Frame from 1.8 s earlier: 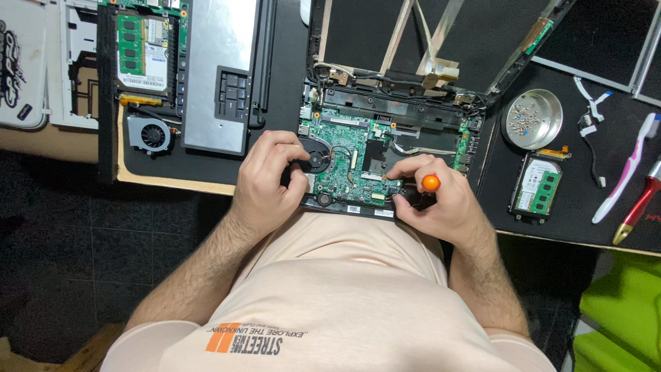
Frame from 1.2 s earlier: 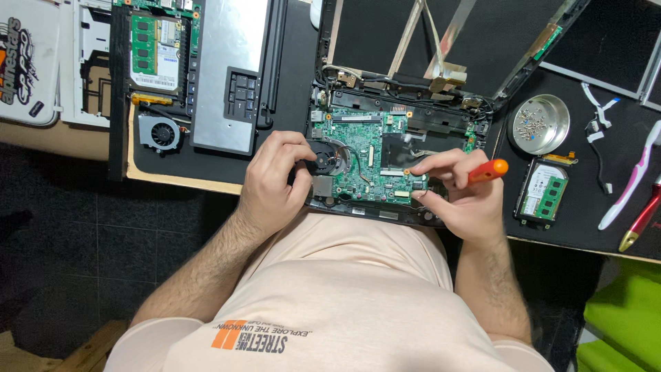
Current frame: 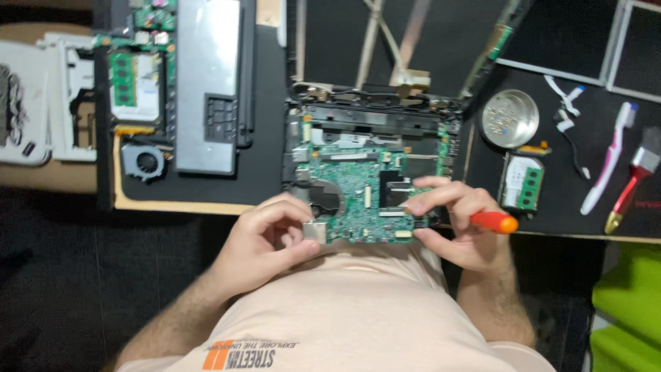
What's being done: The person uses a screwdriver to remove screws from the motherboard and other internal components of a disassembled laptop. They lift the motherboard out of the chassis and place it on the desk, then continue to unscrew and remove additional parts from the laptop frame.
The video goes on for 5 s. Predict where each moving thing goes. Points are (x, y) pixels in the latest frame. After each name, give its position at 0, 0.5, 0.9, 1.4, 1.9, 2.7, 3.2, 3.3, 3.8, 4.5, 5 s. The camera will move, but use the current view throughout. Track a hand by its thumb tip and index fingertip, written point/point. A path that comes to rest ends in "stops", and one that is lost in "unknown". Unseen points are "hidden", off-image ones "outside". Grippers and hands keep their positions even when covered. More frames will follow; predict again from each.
green laptop motherboard: (359, 194) (447, 191) (534, 212) (564, 213) (576, 211) (562, 221) (579, 206) (589, 203) (626, 175) (623, 165) (623, 165)
orange-handled screwdriver: (489, 221) (577, 251) outside (637, 209) (629, 199) (586, 171) outside outside outside outside outside
pink and white toothbrush: (609, 160) (609, 160) (609, 160) (586, 157) (577, 155) (508, 146) (633, 130) (653, 175) outside (632, 187) (630, 186)
red-handled paintbrush: (632, 184) (632, 184) (632, 184) (589, 173) (577, 174) (527, 141) (652, 141) outside outside (650, 204) (649, 202)
white ribbon cables: (565, 99) (565, 99) (565, 99) (565, 99) (565, 99) (549, 95) (566, 96) (566, 96) (566, 96) (556, 81) (557, 87)
left hand: (315, 245)/(311, 227) (389, 232)/(373, 220) (473, 235)/(462, 222) (503, 235)/(494, 221) (526, 236)/(513, 222) (511, 247)/(495, 229) (534, 238)/(517, 224) (549, 234)/(531, 222) (591, 212)/(578, 203) (540, 121)/(563, 114) (540, 101)/(568, 100)
right hand: (412, 231)/(457, 232) (499, 234)/(545, 248) outside (623, 205)/(651, 201) (621, 204)/(647, 198) (577, 169)/(582, 164) (650, 151)/(657, 168) outside outside (645, 196)/(646, 197) (644, 196)/(655, 197)

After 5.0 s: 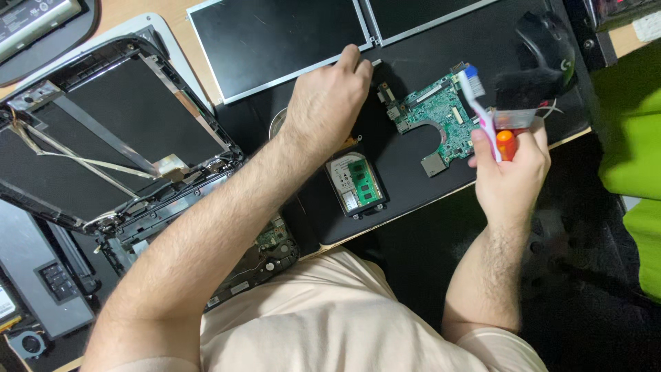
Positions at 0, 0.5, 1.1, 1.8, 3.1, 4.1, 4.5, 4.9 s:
orange-handled screwdriver: (506, 145) (414, 127) (304, 47) (309, 43) (281, 226) (273, 245) stops
pink and white toothbrush: (482, 114) (364, 117) (269, 66) (269, 64) (193, 136) stops
red-handled paintbrush: (519, 114) (376, 106) (247, 50) (248, 48) (74, 207) stops
left hand: (335, 94)/(352, 82) (346, 240)/(334, 252) (300, 279)/(310, 275) (292, 291)/(301, 289) (164, 320)/(158, 326) (243, 248)/(238, 251) stops
right hand: (477, 130)/(491, 125) (402, 135)/(419, 116) (312, 67)/(313, 40) (298, 68)/(326, 29) (267, 220)/(280, 210) (242, 246)/(271, 237) stops

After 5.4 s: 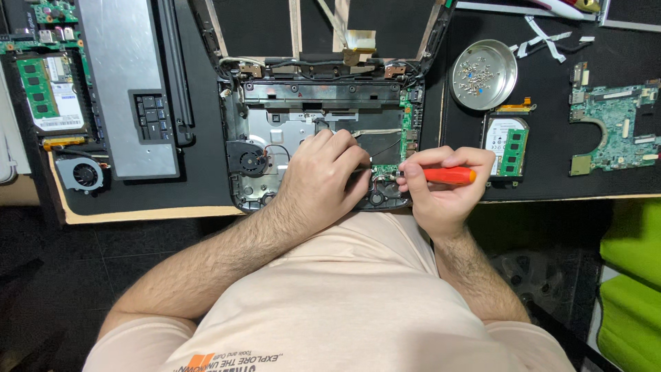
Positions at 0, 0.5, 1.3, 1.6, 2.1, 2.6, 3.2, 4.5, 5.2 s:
orange-handled screwdriver: (442, 176) (441, 194) (449, 184) (451, 180) (451, 180) (451, 181) (451, 181) (441, 199) (425, 212)
left hand: (367, 167)/(364, 162) (370, 186)/(360, 190) (380, 179)/(379, 176) (383, 174)/(378, 174) (382, 175)/(377, 173) (382, 175)/(377, 174) (381, 175)/(377, 174) (370, 178)/(374, 176) (377, 173)/(378, 165)
right hand: (410, 161)/(449, 164) (408, 183)/(439, 186) (420, 185)/(470, 176) (421, 177)/(464, 168) (423, 171)/(464, 171) (426, 173)/(463, 173) (426, 172)/(464, 175) (411, 190)/(448, 193) (393, 197)/(424, 207)

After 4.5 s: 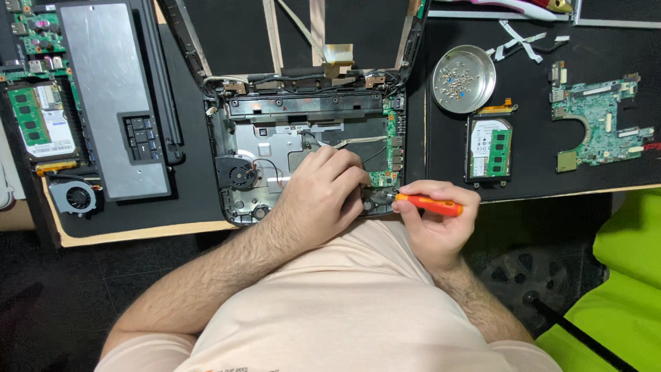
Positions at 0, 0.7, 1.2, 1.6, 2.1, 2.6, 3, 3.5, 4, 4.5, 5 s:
orange-handled screwdriver: (428, 204) (412, 217) (408, 222) (402, 226) (410, 225) (417, 210) (418, 214) (419, 189) (405, 190) (384, 195) (381, 198)
left hand: (357, 187)/(361, 185) (364, 181)/(364, 173) (364, 172)/(356, 177) (363, 170)/(360, 175) (365, 172)/(362, 173) (359, 191)/(351, 191) (353, 193)/(363, 187) (348, 201)/(355, 196) (349, 201)/(352, 194) stops
right hand: (397, 196)/(434, 198) (380, 205)/(411, 213) (379, 207)/(407, 217) (376, 210)/(399, 222) (381, 214)/(406, 223) (385, 198)/(415, 206) (390, 209)/(417, 210) (389, 194)/(440, 173) (379, 187)/(416, 174) (383, 210)/(385, 188) (394, 203)/(383, 198)

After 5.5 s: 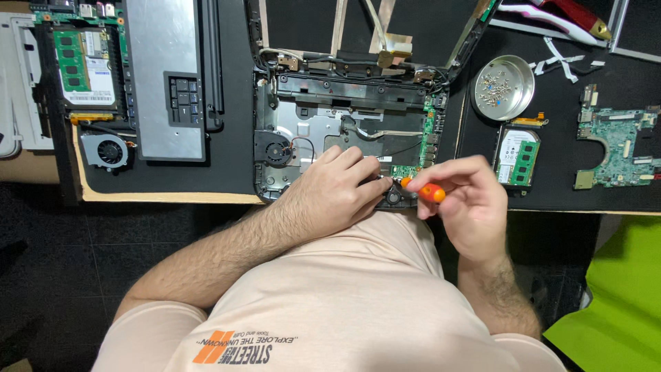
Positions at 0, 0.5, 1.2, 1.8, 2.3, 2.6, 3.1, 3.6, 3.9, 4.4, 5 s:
orange-handled screwdriver: (422, 189) (423, 185) (425, 177) (492, 156) (576, 101) (563, 102) (482, 89) (464, 90) (465, 87) (466, 81) (468, 89)
left hand: (382, 192)/(385, 183) (382, 191)/(384, 184) (380, 191)/(385, 183) (382, 194)/(388, 183) (390, 194)/(396, 186) (395, 195)/(405, 181) (393, 200)/(409, 168) stops
right hand: (444, 202)/(432, 176) (439, 193)/(422, 176) (446, 178)/(417, 160) (546, 168)/(505, 142) (544, 88)/(546, 95) (526, 91)/(533, 90) (459, 87)/(502, 62) (457, 87)/(478, 58) (480, 87)/(474, 72) (500, 72)/(480, 62) (493, 82)/(489, 69)

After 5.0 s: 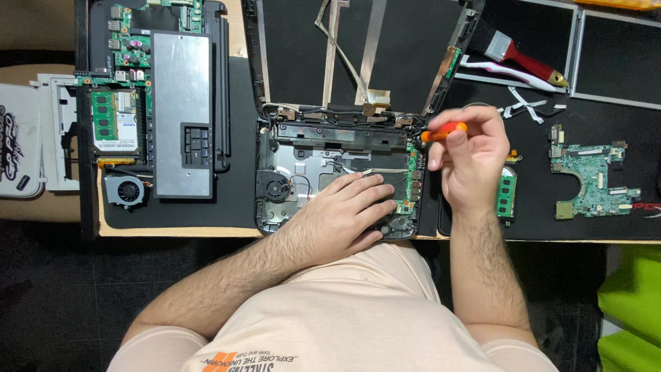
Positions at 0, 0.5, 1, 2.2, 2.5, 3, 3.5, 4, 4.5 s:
orange-handled screwdriver: (442, 132) (444, 125) (447, 130) (448, 124) (448, 124) (455, 124) (523, 134) (541, 132) (432, 201)
left hand: (382, 232)/(395, 204) (382, 232)/(395, 204) (382, 232)/(394, 203) (381, 233)/(394, 204) (382, 233)/(394, 204) (381, 233)/(395, 204) (381, 235)/(393, 205) (383, 223)/(381, 210) (378, 210)/(378, 201)
right hand: (461, 126)/(459, 115) (475, 119)/(448, 106) (460, 131)/(464, 109) (479, 119)/(451, 102) (475, 120)/(453, 104) (488, 120)/(465, 93) (554, 135)/(535, 125) (512, 126)/(518, 130) (411, 207)/(426, 204)

